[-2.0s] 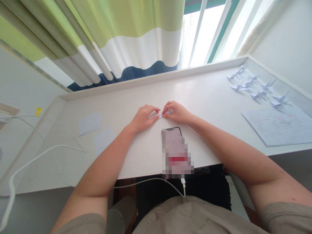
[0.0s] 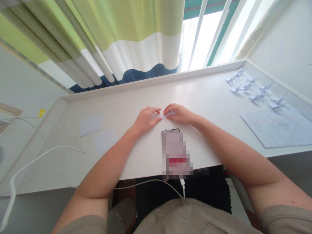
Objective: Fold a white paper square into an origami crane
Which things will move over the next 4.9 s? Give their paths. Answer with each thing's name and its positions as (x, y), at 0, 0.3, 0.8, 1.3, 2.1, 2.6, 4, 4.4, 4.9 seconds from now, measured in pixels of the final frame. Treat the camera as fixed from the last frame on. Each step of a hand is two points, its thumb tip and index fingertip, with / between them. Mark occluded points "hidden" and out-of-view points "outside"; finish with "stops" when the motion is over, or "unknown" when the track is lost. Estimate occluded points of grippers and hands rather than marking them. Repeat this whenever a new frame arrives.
left hand: (160, 118)/(162, 112) (161, 118)/(161, 118) (165, 113)/(162, 114) (165, 111)/(162, 113) (166, 113)/(163, 116) (167, 113)/(165, 116) (163, 109)/(161, 114) (164, 110)/(162, 115) (165, 111)/(161, 116)
right hand: (167, 117)/(163, 117) (167, 117)/(164, 117) (163, 109)/(163, 98) (160, 109)/(163, 111) (162, 108)/(164, 112) (161, 107)/(165, 111) (160, 113)/(161, 111) (161, 113)/(159, 113) (161, 114)/(160, 114)

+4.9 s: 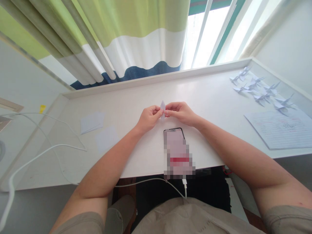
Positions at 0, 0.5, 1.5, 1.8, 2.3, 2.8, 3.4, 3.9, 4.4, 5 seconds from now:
partly folded white origami paper: (163, 109) (165, 110) (166, 111) (165, 111) (165, 111) (166, 111) (168, 110) (169, 110) (169, 112) (168, 113)
left hand: (167, 110)/(163, 114) (166, 112)/(166, 114) (168, 113)/(164, 114) (168, 111)/(164, 115) (169, 110)/(164, 114) (169, 109)/(164, 115) (168, 111)/(166, 115) (172, 113)/(168, 114) (173, 112)/(170, 115) (172, 112)/(171, 116)
right hand: (163, 112)/(163, 113) (164, 111)/(164, 112) (165, 113)/(165, 114) (165, 112)/(165, 114) (164, 110)/(166, 114) (164, 109)/(166, 114) (165, 108)/(167, 112) (170, 101)/(169, 109) (166, 106)/(168, 111) (166, 106)/(168, 112)

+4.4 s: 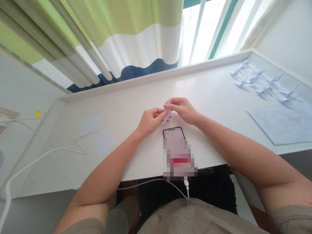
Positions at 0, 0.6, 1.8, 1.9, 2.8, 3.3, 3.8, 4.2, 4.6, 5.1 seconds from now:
left hand: (171, 111)/(168, 115) (170, 111)/(169, 115) (168, 108)/(167, 111) (168, 110)/(166, 111) (169, 111)/(166, 113) (164, 109)/(168, 112) (170, 113)/(167, 112) (171, 115)/(168, 112) stops

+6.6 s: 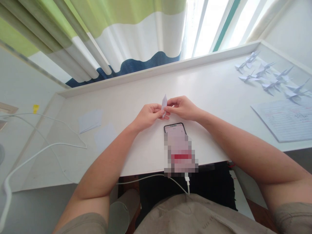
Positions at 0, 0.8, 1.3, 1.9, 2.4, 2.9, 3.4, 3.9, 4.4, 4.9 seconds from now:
partly folded white origami paper: (164, 105) (164, 105) (164, 106) (164, 107) (164, 106) (165, 106) (165, 104) (165, 102) (162, 99) (164, 98)
left hand: (171, 111)/(169, 112) (170, 113)/(168, 112) (171, 115)/(169, 113) (171, 113)/(168, 113) (170, 106)/(169, 113) (168, 104)/(168, 113) (169, 103)/(166, 110) (168, 104)/(165, 105) (166, 102)/(165, 104) (165, 103)/(165, 104)
right hand: (164, 109)/(166, 113) (162, 111)/(165, 114) (163, 108)/(167, 111) (162, 108)/(166, 110) (164, 104)/(167, 109) (163, 104)/(168, 109) (163, 103)/(167, 109) (161, 100)/(167, 106) (162, 103)/(163, 104) (163, 101)/(165, 104)

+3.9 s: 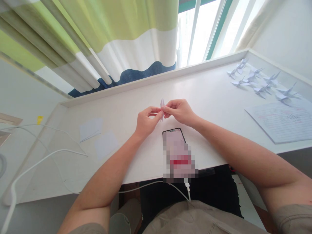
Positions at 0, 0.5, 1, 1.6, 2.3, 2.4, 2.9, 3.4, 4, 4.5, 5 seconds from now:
partly folded white origami paper: (162, 109) (160, 106) (161, 105) (161, 107) (161, 106) (161, 106) (162, 107) (162, 107) (162, 107) (160, 103) (162, 103)
left hand: (165, 111)/(162, 112) (163, 109)/(162, 111) (162, 110)/(162, 111) (160, 108)/(161, 111) (159, 110)/(161, 111) (160, 110)/(161, 111) (161, 111)/(162, 110) (161, 110)/(160, 109) (163, 111)/(159, 106) (160, 107)/(155, 106) (162, 108)/(160, 109)

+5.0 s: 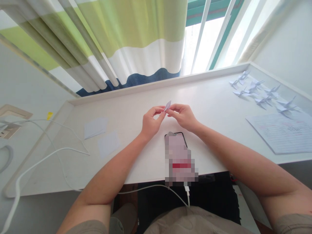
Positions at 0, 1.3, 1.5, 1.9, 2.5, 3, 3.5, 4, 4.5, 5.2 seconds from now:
partly folded white origami paper: (167, 107) (167, 107) (166, 107) (166, 107) (165, 111) (167, 113) (168, 116) (168, 115) (164, 113) (164, 112)
left hand: (166, 111)/(164, 113) (167, 111)/(167, 111) (168, 111)/(165, 111) (168, 113)/(164, 110) (168, 110)/(160, 107) (170, 112)/(162, 108) (174, 116)/(169, 118) (173, 115)/(168, 120) (167, 112)/(167, 118) (168, 112)/(161, 115)
right hand: (164, 110)/(165, 113) (164, 109)/(166, 110) (164, 110)/(167, 110) (163, 111)/(167, 112) (164, 111)/(168, 106) (166, 109)/(169, 111) (165, 111)/(168, 114) (166, 108)/(169, 113) (166, 115)/(163, 113) (166, 114)/(165, 114)

